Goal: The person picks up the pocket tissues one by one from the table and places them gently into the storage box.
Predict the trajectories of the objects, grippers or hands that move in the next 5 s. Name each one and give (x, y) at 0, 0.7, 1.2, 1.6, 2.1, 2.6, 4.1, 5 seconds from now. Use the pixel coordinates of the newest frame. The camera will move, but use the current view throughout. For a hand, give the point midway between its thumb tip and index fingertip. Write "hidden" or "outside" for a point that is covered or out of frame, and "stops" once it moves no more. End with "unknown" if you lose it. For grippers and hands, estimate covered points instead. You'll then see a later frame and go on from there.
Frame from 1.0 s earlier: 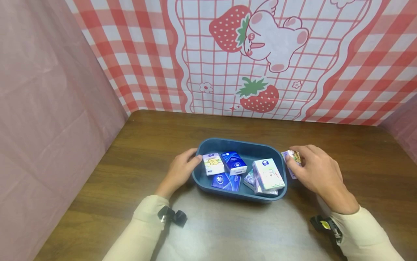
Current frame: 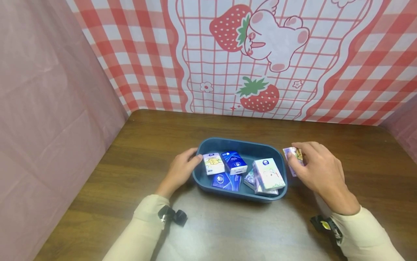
lilac pocket tissue pack with yellow cartoon: (295, 159) (294, 159) (292, 159) (290, 160) (289, 161) (286, 161) (271, 167) (248, 174)
right hand: (294, 150) (292, 150) (290, 150) (289, 151) (287, 151) (285, 152) (265, 164) (245, 179)

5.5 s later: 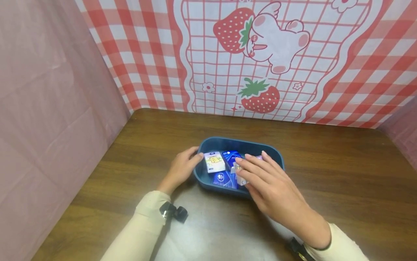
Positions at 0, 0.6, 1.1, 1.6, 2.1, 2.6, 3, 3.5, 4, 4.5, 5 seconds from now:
lilac pocket tissue pack with yellow cartoon: (244, 172) (241, 171) (239, 172) (239, 173) (236, 176) stops
right hand: (242, 179) (237, 186) (239, 188) (239, 188) (236, 191) (239, 187) (244, 185) (247, 181) (252, 178) (263, 169) (277, 161)

